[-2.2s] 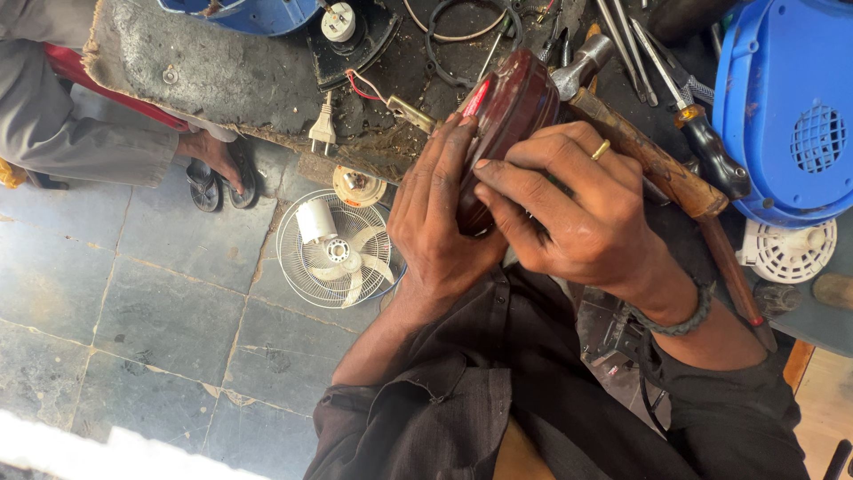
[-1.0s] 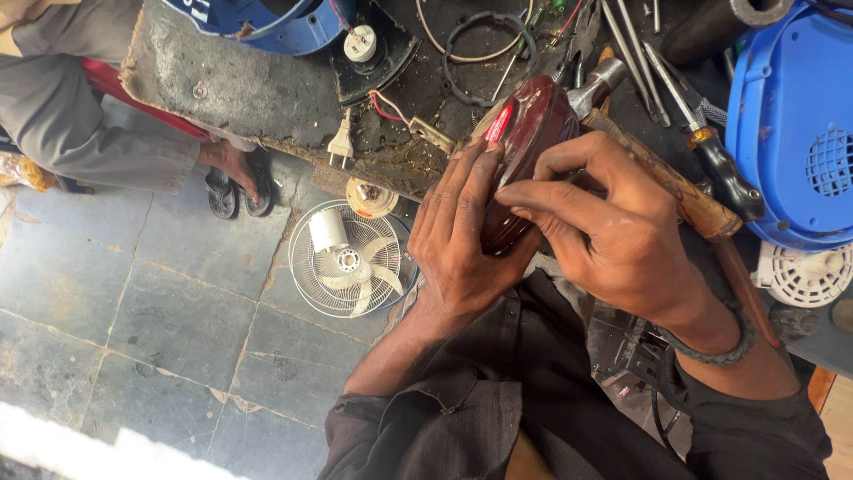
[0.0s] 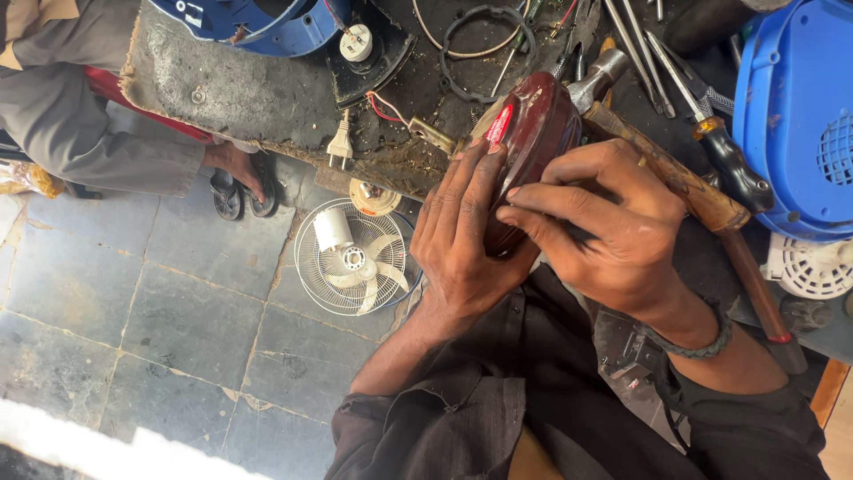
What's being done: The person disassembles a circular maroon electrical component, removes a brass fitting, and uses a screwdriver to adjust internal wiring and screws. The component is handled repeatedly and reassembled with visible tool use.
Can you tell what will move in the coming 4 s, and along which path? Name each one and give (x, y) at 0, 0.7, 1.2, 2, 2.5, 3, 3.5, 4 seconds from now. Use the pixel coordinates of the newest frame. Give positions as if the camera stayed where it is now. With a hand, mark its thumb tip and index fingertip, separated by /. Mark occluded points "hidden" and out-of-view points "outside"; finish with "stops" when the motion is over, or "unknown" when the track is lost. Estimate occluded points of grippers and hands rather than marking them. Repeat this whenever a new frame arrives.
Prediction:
round maroon fan motor housing: (528, 155) (529, 151) (531, 156) (533, 161) (535, 163) (513, 174) (490, 168) (500, 172)
left hand: (529, 209)/(491, 150) (522, 205)/(492, 148) (525, 211)/(491, 148) (523, 201)/(494, 144) (523, 203)/(487, 144) (421, 203)/(374, 132) (401, 135)/(410, 116) (410, 148)/(419, 116)
right hand: (504, 213)/(521, 192) (497, 206)/(517, 187) (506, 217)/(523, 187) (501, 219)/(523, 186) (499, 208)/(527, 197) (498, 203)/(510, 189) (495, 213)/(499, 191) (506, 215)/(509, 195)

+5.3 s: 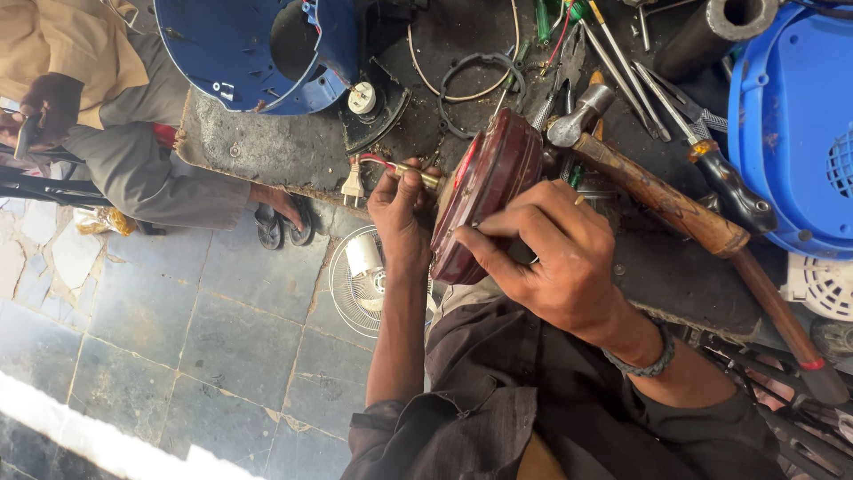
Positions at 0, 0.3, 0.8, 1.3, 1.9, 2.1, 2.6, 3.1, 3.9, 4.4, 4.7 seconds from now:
round maroon fan motor housing: (486, 195) (491, 189) (495, 194) (490, 191) (491, 199) (495, 196) (496, 190) (498, 183) (457, 178) (484, 190) (499, 187)
green-handled screwdriver: (572, 177) (572, 177) (572, 177) (572, 177) (572, 177) (572, 177) (572, 177) (572, 177) (574, 192) (630, 167) (538, 217)
left hand: (411, 168)/(414, 157) (406, 178)/(416, 150) (408, 175)/(418, 152) (401, 171)/(413, 150) (408, 175)/(415, 156) (415, 178)/(422, 160) (415, 172)/(419, 152) (400, 214)/(373, 183) (461, 220)/(388, 172) (509, 229)/(440, 178) (531, 229)/(484, 184)
right hand: (467, 234)/(491, 226) (469, 225)/(492, 219) (477, 242)/(499, 217) (473, 225)/(491, 222) (467, 240)/(493, 233) (481, 232)/(492, 226) (479, 221)/(501, 222) (473, 213)/(493, 206) (588, 216)/(559, 199) (629, 163)/(651, 127) (541, 223)/(550, 189)

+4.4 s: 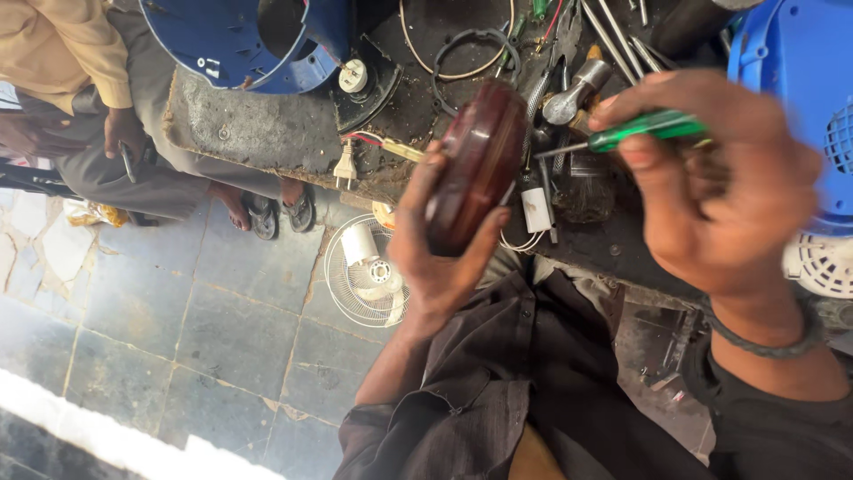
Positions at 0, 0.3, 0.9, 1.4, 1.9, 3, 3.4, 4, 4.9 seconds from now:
round maroon fan motor housing: (476, 168) (491, 165) (495, 160) (493, 160) (494, 163) (489, 159) (486, 160) (502, 168) (476, 160)
green-handled screwdriver: (624, 135) (527, 185) (491, 207) (532, 188) (573, 170) hidden hidden (528, 217) (710, 105)
left hand: (502, 208)/(431, 156) (525, 208)/(476, 161) (519, 209)/(481, 161) (517, 207)/(479, 160) (516, 206)/(478, 156) (510, 207)/(472, 160) (505, 208)/(457, 155) (525, 220)/(479, 168) (505, 208)/(425, 142)
right hand: (623, 130)/(644, 90) (535, 187)/(544, 147) (514, 226)/(499, 207) (528, 221)/(463, 199) (503, 204)/(453, 152) (488, 234)/(486, 197) (476, 207)/(472, 180) (524, 222)/(503, 189) (711, 142)/(686, 102)

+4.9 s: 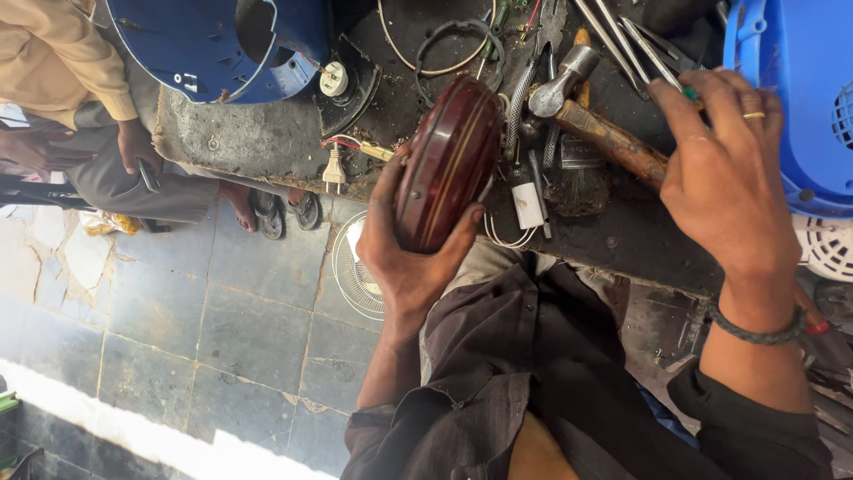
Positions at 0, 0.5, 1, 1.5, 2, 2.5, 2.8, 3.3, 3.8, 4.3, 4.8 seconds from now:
round maroon fan motor housing: (446, 164) (434, 182) (405, 203) (417, 188) (423, 181) (430, 172) (431, 167) (432, 174) (428, 176) (426, 183) (433, 180)
green-handled screwdriver: (689, 93) (632, 51) stops
left hand: (480, 211)/(393, 148) (447, 241)/(375, 193) (417, 268)/(333, 229) (473, 233)/(386, 159) (461, 204)/(391, 148) (462, 194)/(401, 143) (467, 194)/(401, 141) (472, 199)/(404, 147) (459, 203)/(406, 148) (462, 202)/(410, 151) (468, 204)/(415, 150)
right hand: (692, 132)/(664, 91) (478, 217)/(488, 95) (426, 253)/(405, 120) (427, 243)/(395, 117) (425, 234)/(408, 100) (506, 167)/(502, 146) (501, 177)/(500, 167) (502, 185)/(504, 167) (436, 176)/(436, 162) (435, 194)/(434, 172) (440, 198)/(438, 171)

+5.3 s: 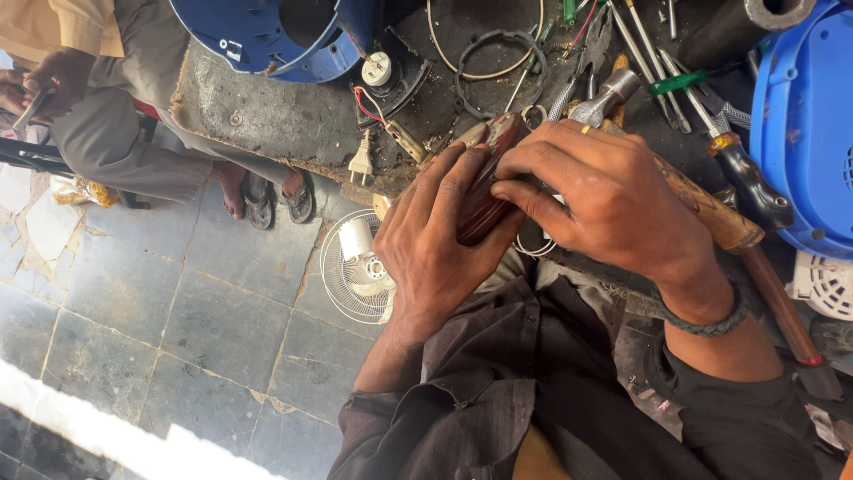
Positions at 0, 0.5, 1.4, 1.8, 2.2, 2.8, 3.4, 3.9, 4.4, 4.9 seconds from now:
round maroon fan motor housing: (486, 180) (489, 180) (498, 178) (500, 184) (498, 188) (507, 184) (508, 189) (500, 184) (499, 177) (494, 178)
left hand: (520, 208)/(477, 148) (523, 212)/(481, 150) (531, 207)/(482, 150) (530, 211)/(485, 152) (527, 215)/(485, 155) (534, 216)/(493, 151) (536, 217)/(496, 158) (532, 213)/(487, 155) (529, 209)/(482, 141) (528, 208)/(473, 140)
right hand: (499, 194)/(506, 168) (499, 193)/(507, 173) outside/(692, 428) outside outside outside outside (685, 271)/(701, 241) (543, 194)/(546, 181) (555, 171)/(557, 153)

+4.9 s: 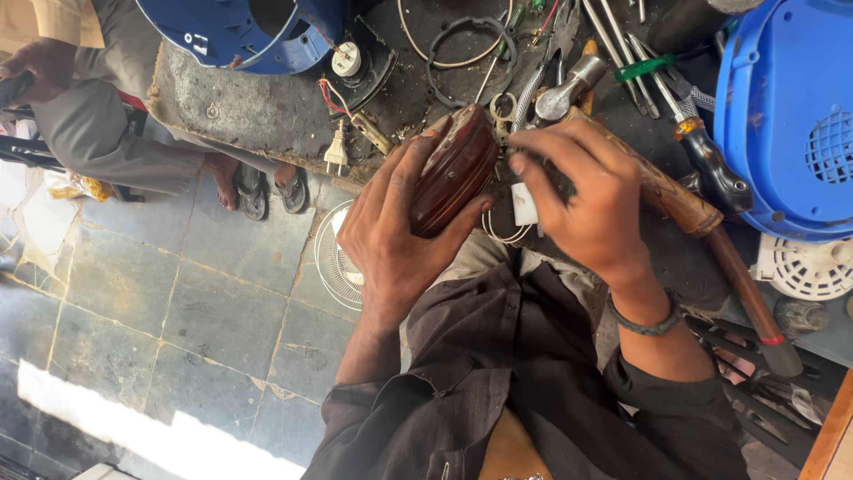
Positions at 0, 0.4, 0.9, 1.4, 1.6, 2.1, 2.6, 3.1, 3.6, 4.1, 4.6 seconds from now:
green-handled screwdriver: (645, 68) (645, 68) (645, 68) (645, 68) (645, 68) (645, 68) (645, 68) (634, 74) (607, 106) (559, 162) (545, 173)
left hand: (487, 199)/(424, 134) (471, 194)/(431, 136) (468, 192)/(430, 134) (469, 192)/(436, 134) (471, 191)/(437, 134) (472, 192)/(440, 135) (471, 191)/(439, 133) (495, 205)/(454, 141) (496, 208)/(452, 142) (495, 214)/(460, 157) (495, 212)/(463, 164)
right hand: (513, 161)/(513, 144) (448, 181)/(468, 169) (449, 179)/(463, 168) (457, 182)/(470, 166) (453, 175)/(471, 165) (459, 176)/(469, 165) (464, 183)/(477, 169) (627, 88)/(629, 51) (643, 71)/(639, 51) (580, 151)/(597, 112) (568, 169)/(574, 138)

